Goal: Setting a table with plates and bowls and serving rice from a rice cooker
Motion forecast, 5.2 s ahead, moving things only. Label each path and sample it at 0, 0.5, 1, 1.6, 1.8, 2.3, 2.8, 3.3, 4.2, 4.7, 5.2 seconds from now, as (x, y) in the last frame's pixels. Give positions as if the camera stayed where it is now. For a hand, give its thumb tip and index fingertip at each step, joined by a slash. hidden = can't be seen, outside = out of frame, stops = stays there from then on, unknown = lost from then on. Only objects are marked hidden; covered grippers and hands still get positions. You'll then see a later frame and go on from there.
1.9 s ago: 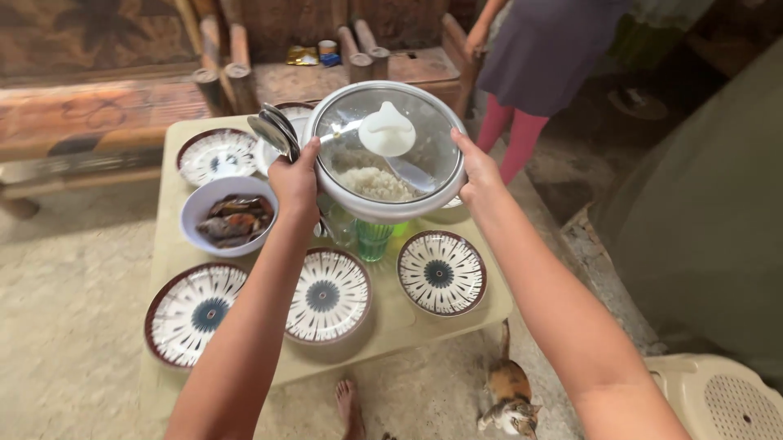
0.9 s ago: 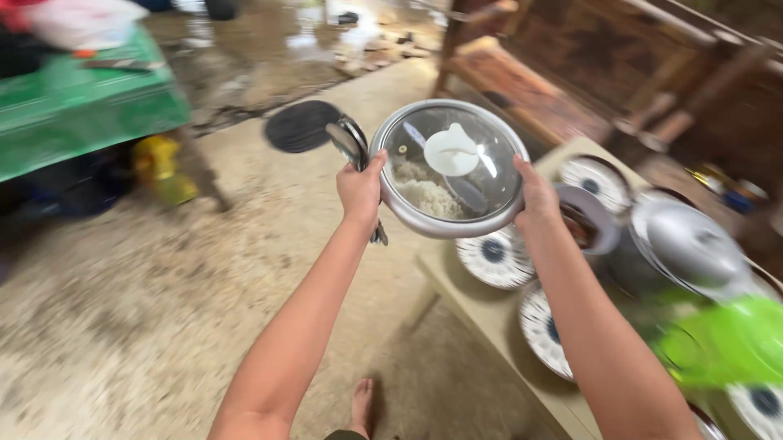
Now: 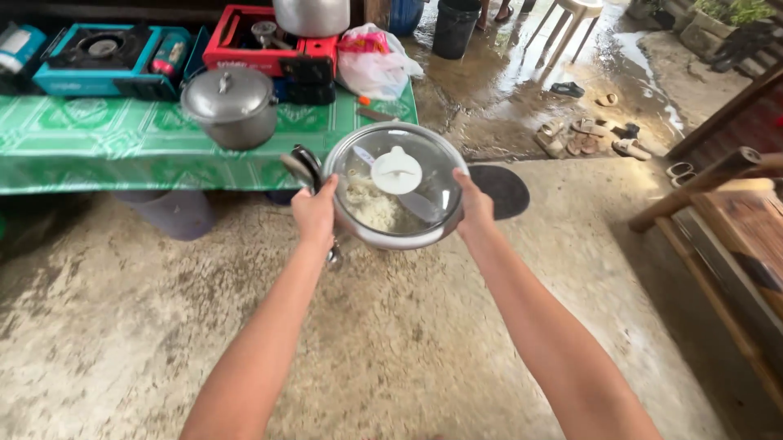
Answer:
rice container with glass lid: (395, 183) (364, 132) (364, 124) (364, 107) (364, 107) hidden hidden hidden hidden hidden hidden
bunch of metal spoons: (310, 181) (298, 143) (304, 138) (348, 168) (402, 178) (588, 306) outside outside outside outside outside
left hand: (336, 176)/(327, 190) (321, 135)/(314, 148) (322, 129)/(317, 149) (365, 164)/(361, 185) (419, 184)/(410, 200) (602, 326)/(586, 327) outside outside outside outside outside
right hand: (451, 167)/(456, 186) (406, 125)/(410, 146) (408, 121)/(408, 139) (417, 155)/(423, 151) (445, 184)/(455, 168) (634, 346)/(673, 332) outside outside outside outside outside

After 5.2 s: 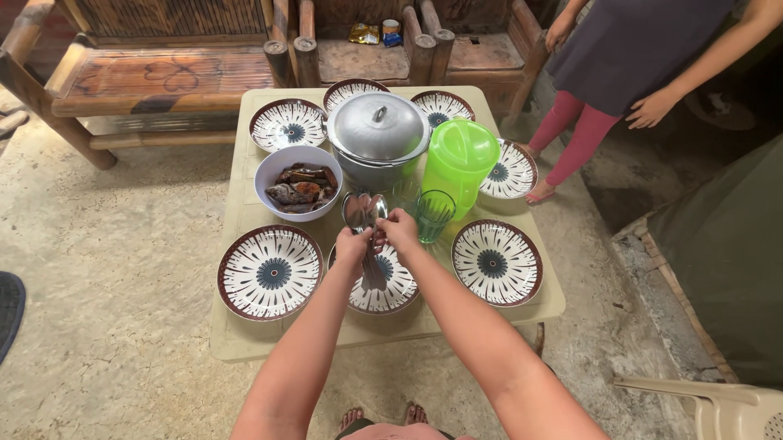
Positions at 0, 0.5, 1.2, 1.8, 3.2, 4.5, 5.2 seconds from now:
bunch of metal spoons: (361, 232) (344, 220) (350, 227) (372, 212) (457, 211) (494, 181) (498, 133)
metal spoon: (380, 215) (394, 242) (398, 276) stops
left hand: (370, 226)/(364, 228) (348, 216)/(350, 219) (354, 225)/(355, 226) (378, 213)/(379, 215) (463, 211)/(468, 215) (497, 184)/(500, 191) (506, 133)/(509, 139)
right hand: (374, 220)/(379, 222) (396, 245)/(399, 240) (398, 260)/(398, 267) (381, 207)/(386, 207) (495, 264)/(490, 269) (510, 172)/(507, 182) (528, 123)/(518, 131)

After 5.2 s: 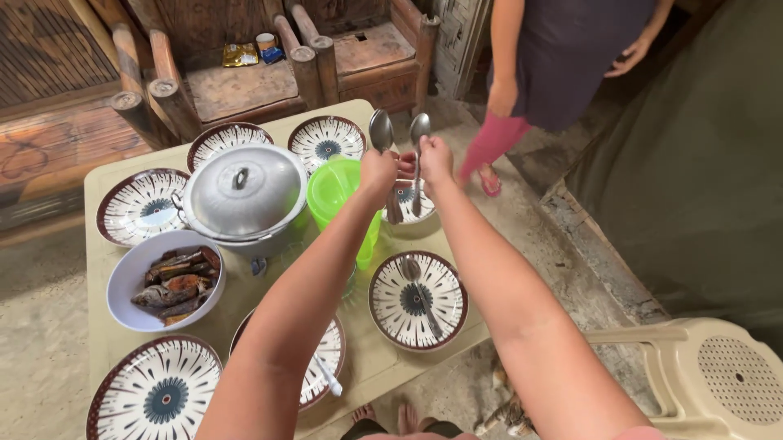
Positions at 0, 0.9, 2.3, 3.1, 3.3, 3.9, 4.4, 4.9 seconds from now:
bunch of metal spoons: (384, 153) (361, 141) (324, 131) (301, 130) (303, 132) (307, 143) (288, 135) (251, 127)
metal spoon: (418, 159) (408, 202) (415, 218) (415, 218) (415, 218) (415, 218) (415, 218) hidden
metal spoon: hidden hidden (335, 111) (349, 161) (348, 168) (346, 172) (336, 151) (336, 151)
left hand: (392, 151)/(398, 156) (368, 143)/(376, 149) (331, 126)/(334, 131) (301, 126)/(315, 135) (303, 130)/(317, 136) (308, 142)/(311, 148) (292, 133)/(290, 140) (269, 114)/(260, 126)
right hand: (410, 136)/(404, 146) (409, 196)/(407, 203) (335, 115)/(334, 119) (346, 158)/(347, 155) (347, 167)/(346, 168) (339, 158)/(343, 157) (286, 123)/(289, 129) (270, 124)/(272, 131)

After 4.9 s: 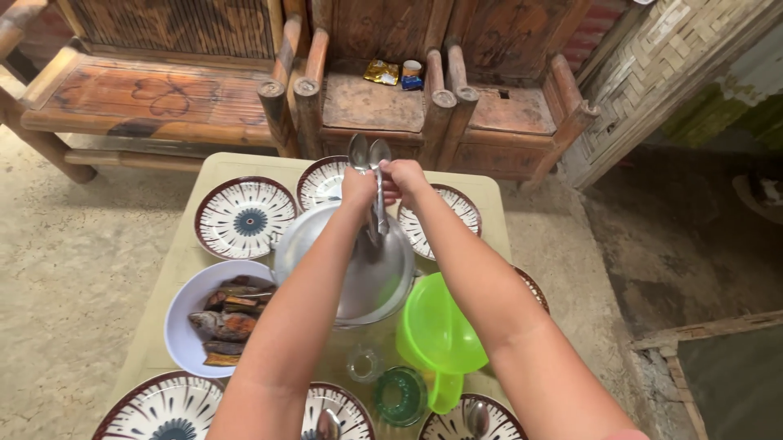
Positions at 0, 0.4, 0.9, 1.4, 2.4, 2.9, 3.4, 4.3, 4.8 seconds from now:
bunch of metal spoons: (361, 174) (333, 165) (308, 169) (308, 176) (300, 174) hidden hidden hidden hidden
metal spoon: (380, 181) (363, 154) (352, 167) (353, 187) (317, 199) stops
metal spoon: hidden hidden hidden hidden hidden (275, 171) (277, 198) (253, 219) (251, 234)
metal spoon: hidden hidden hidden hidden hidden (255, 177) (224, 188) (226, 199) (237, 195)
left hand: (386, 169)/(370, 173) (338, 158)/(334, 156) (311, 167)/(316, 173) (312, 176)/(316, 182) (304, 172)/(313, 178) (263, 172)/(276, 177) (234, 184)/(249, 186) (237, 196)/(250, 197) (238, 189)/(258, 191)
right hand: (379, 163)/(378, 170) (367, 147)/(366, 153) (367, 172)/(365, 178) (373, 193)/(372, 199) (306, 159)/(310, 160) (302, 161)/(304, 166) (299, 195)/(298, 205) (286, 219)/(291, 220) (269, 180)/(271, 194)

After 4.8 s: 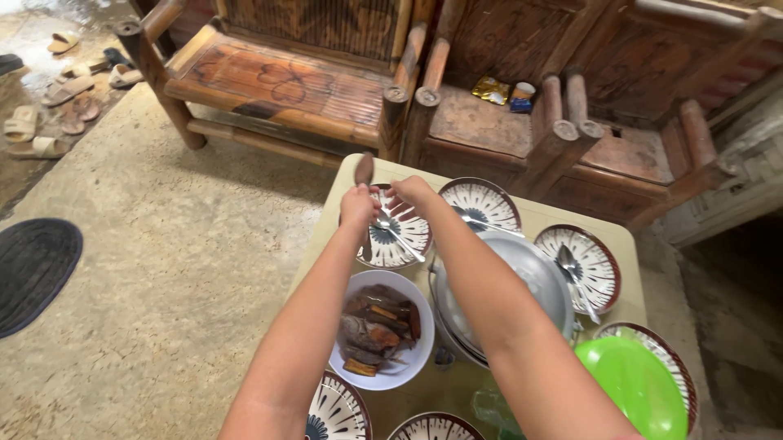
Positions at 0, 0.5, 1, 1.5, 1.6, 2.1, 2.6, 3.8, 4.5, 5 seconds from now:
metal spoon: (365, 193) (394, 194) (410, 242) (362, 345) (357, 354) (348, 394) outside stops
aluminum pot lid: (504, 293) (504, 293) (504, 293) (504, 293) (504, 293) (504, 293) (504, 293) (487, 279) (482, 275) (482, 275)
left hand: (361, 187)/(377, 191) (384, 180)/(394, 177) (344, 194)/(363, 201) (323, 238)/(345, 243) (326, 250)/(346, 253) (336, 271)/(356, 274) (362, 251)/(379, 259) (433, 255)/(440, 250) (423, 249)/(433, 245) (424, 248)/(433, 242)
right hand: (391, 183)/(387, 196) (390, 191)/(388, 197) (401, 220)/(392, 226) (348, 327)/(347, 329) (346, 354)/(346, 355) (337, 375)/(340, 376) (370, 358)/(364, 354) (501, 261)/(492, 255) (522, 254)/(509, 221) (506, 261)/(490, 250)

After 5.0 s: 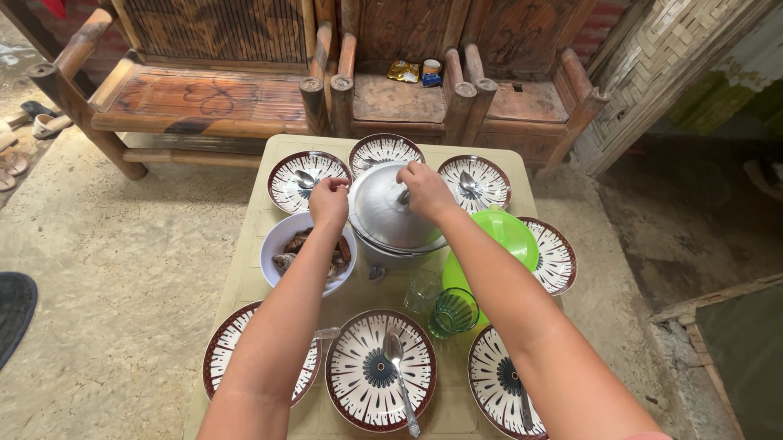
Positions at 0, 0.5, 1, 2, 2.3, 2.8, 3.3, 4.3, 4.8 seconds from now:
left hand: (343, 190)/(350, 184) (342, 191)/(349, 186) (333, 189)/(340, 184) (342, 187)/(350, 183) (344, 188)/(352, 185) (341, 188)/(349, 185) (351, 185)/(359, 182) (377, 174)/(383, 172) (368, 171)/(375, 169)
right hand: (415, 188)/(400, 182) (402, 181)/(421, 171) (398, 177)/(412, 183) (415, 178)/(424, 182) (406, 188)/(418, 191) (403, 179)/(417, 170) (408, 180)/(417, 170) (400, 189)/(418, 194) (407, 180)/(421, 182)

